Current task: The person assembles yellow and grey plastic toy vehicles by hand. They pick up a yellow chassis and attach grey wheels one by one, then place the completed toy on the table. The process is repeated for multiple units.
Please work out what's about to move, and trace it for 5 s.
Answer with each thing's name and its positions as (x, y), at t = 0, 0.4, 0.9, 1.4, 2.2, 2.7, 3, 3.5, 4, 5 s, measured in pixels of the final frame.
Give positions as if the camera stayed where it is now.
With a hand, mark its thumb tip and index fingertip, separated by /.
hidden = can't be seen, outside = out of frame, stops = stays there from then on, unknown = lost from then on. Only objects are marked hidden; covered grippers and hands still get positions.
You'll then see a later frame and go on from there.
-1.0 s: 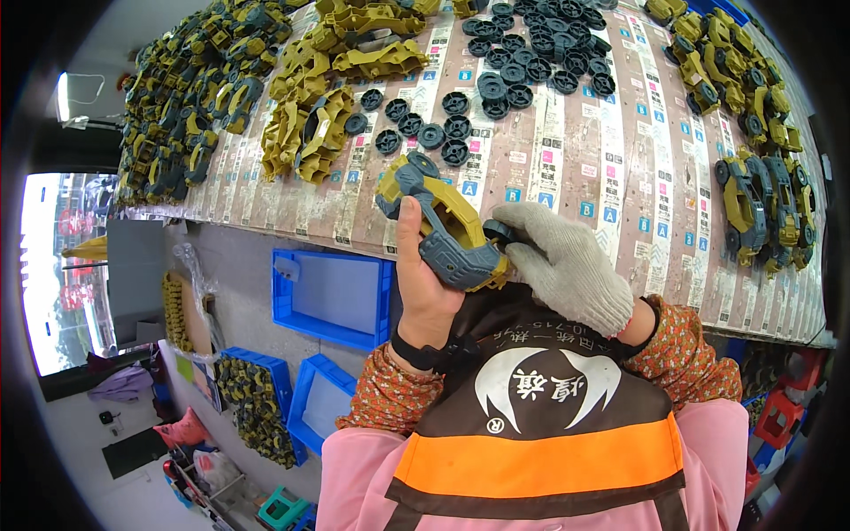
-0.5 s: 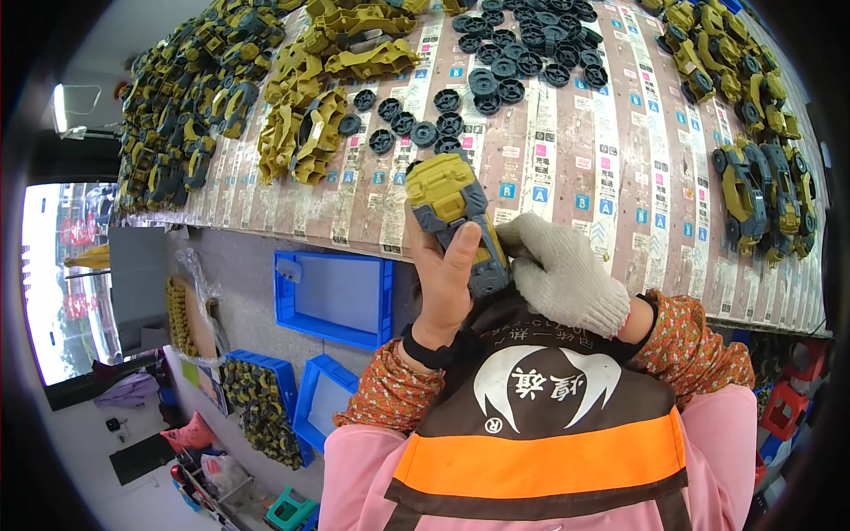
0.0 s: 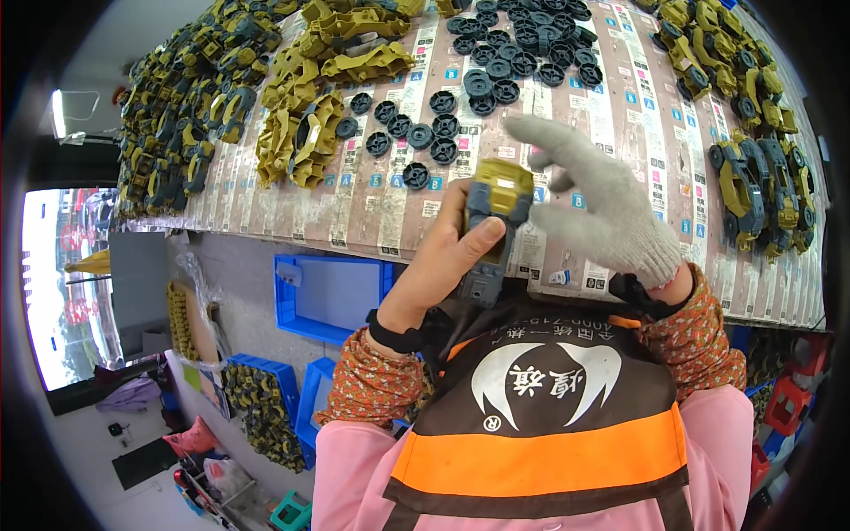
yellow and grey toy vehicle: (494, 228) (491, 240) (425, 211) (422, 227) (482, 236) (493, 229) (503, 224) (463, 218) (463, 214) (469, 211)
grey plastic wheel: (478, 84) (478, 84) (478, 84) (473, 83) (504, 195) (492, 183) (485, 176) (474, 166) (464, 161) hidden
grey plastic wheel: (506, 92) (506, 92) (506, 92) (506, 92) (506, 92) (506, 92) (506, 92) (528, 79) (513, 133) (523, 241)
left hand: (499, 215)/(490, 179) (379, 212)/(435, 177) (366, 202)/(403, 177) (354, 217)/(408, 182) (506, 241)/(446, 185) (528, 249)/(465, 179) (537, 260)/(478, 173) (412, 188)/(472, 189) (410, 192)/(474, 186) (442, 192)/(436, 175)
right hand: (547, 202)/(520, 145) (545, 246)/(541, 194) (482, 216)/(491, 186) (487, 98)/(479, 80) (515, 199)/(506, 184) (537, 228)/(522, 196) (538, 228)/(533, 201) (517, 85)/(528, 78) (522, 142)/(516, 127) (539, 265)/(526, 219)

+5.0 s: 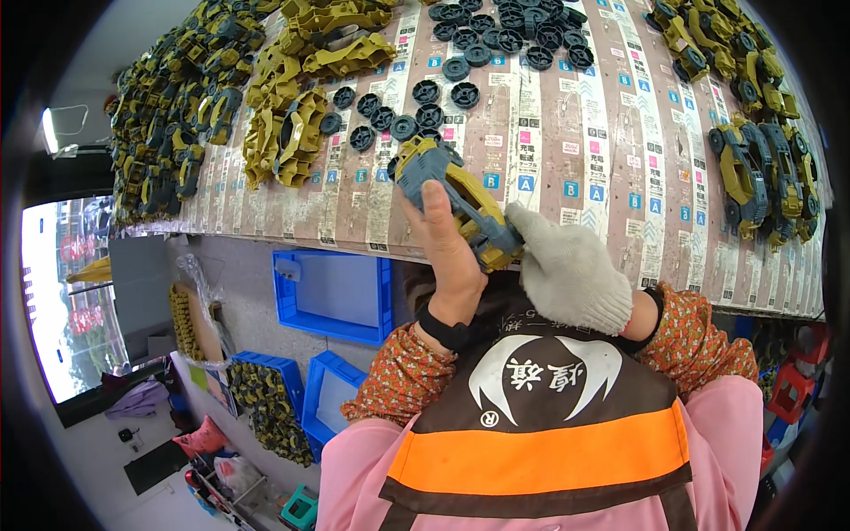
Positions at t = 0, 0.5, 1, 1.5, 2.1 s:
yellow and grey toy vehicle: (458, 203) (462, 202) (495, 169) hidden (806, 187)
left hand: (427, 186)/(423, 167) (417, 187)/(440, 167) (481, 188)/(451, 135) (406, 203)/(403, 182) (434, 182)/(438, 173)
right hand: (532, 257)/(516, 209) (517, 268)/(517, 200) (535, 237)/(556, 165) unknown

